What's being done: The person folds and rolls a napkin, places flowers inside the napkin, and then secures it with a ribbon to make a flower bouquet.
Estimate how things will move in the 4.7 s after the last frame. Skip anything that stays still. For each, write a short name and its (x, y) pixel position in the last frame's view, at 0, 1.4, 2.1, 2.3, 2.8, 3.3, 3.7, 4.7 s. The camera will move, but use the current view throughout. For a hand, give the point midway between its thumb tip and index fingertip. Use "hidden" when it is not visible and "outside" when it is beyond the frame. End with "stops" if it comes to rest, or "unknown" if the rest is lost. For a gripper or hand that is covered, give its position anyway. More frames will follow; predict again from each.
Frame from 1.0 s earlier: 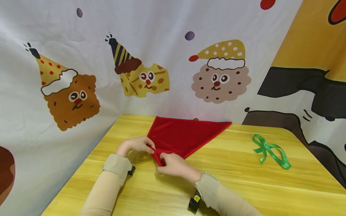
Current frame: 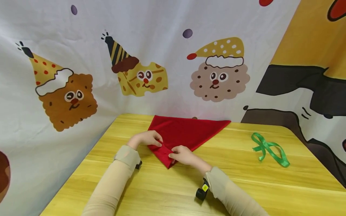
left hand: (161, 147) (157, 141) (153, 143) (151, 142) (159, 153) (159, 157) (159, 157) (165, 147)
right hand: (170, 157) (173, 163) (171, 166) (171, 165) (171, 165) (171, 165) (171, 165) (175, 157)

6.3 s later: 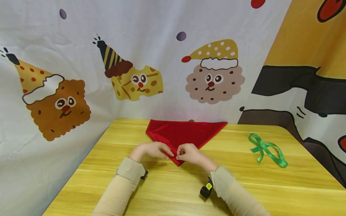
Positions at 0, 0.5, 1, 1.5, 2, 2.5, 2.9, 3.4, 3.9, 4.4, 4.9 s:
red cloth napkin: (180, 135) (180, 135) (180, 135) (181, 135) (182, 135) (182, 136) (183, 136) (184, 136) (185, 137) stops
left hand: (171, 158) (168, 156) (168, 156) (168, 156) (169, 154) (169, 153) (170, 152) (172, 147) (177, 144) (181, 144) (179, 146)
right hand: (179, 158) (178, 163) (180, 164) (180, 163) (182, 160) (182, 161) (182, 162) (185, 157) (190, 153) (192, 153) (193, 152)

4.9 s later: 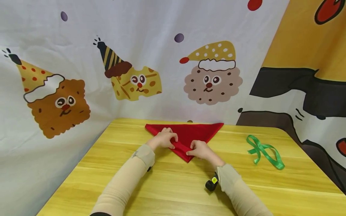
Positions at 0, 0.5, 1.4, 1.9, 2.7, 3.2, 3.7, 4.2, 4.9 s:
right hand: (190, 153) (187, 157) (188, 156) (186, 159) (188, 160) (189, 158) (187, 157) (187, 157) (188, 154)

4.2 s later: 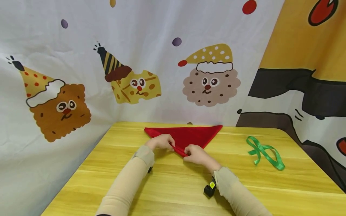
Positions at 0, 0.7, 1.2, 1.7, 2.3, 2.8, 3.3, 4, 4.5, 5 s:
left hand: (174, 151) (171, 147) (176, 144) (179, 144) (178, 144) (176, 142) (175, 140) (182, 144) (184, 145) (183, 147)
right hand: (186, 159) (188, 155) (193, 152) (196, 152) (193, 153) (194, 155) (195, 154) (195, 154) (193, 154) (191, 158)

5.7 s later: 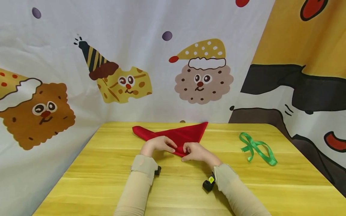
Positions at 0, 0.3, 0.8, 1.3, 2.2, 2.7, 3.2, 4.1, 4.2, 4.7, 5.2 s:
red cloth napkin: (179, 137) (179, 137) (179, 137) (179, 137) (179, 139) (178, 139) (180, 141) (184, 141) stops
left hand: (177, 150) (176, 151) (175, 151) (175, 150) (173, 152) (173, 152) (174, 149) (182, 141) (182, 140) (181, 141) (179, 140)
right hand: (185, 158) (185, 156) (185, 154) (185, 152) (188, 155) (188, 156) (189, 154) (194, 147) (194, 147) (194, 146) (194, 149)

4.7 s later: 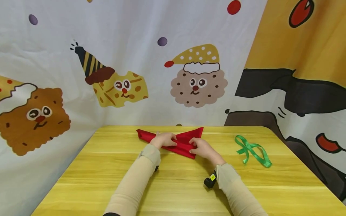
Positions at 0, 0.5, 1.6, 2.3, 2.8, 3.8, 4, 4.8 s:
left hand: (177, 144) (175, 143) (179, 149) (177, 150) (175, 151) (175, 151) stops
right hand: (190, 149) (190, 152) (189, 153) (188, 156) (188, 156) (189, 154) stops

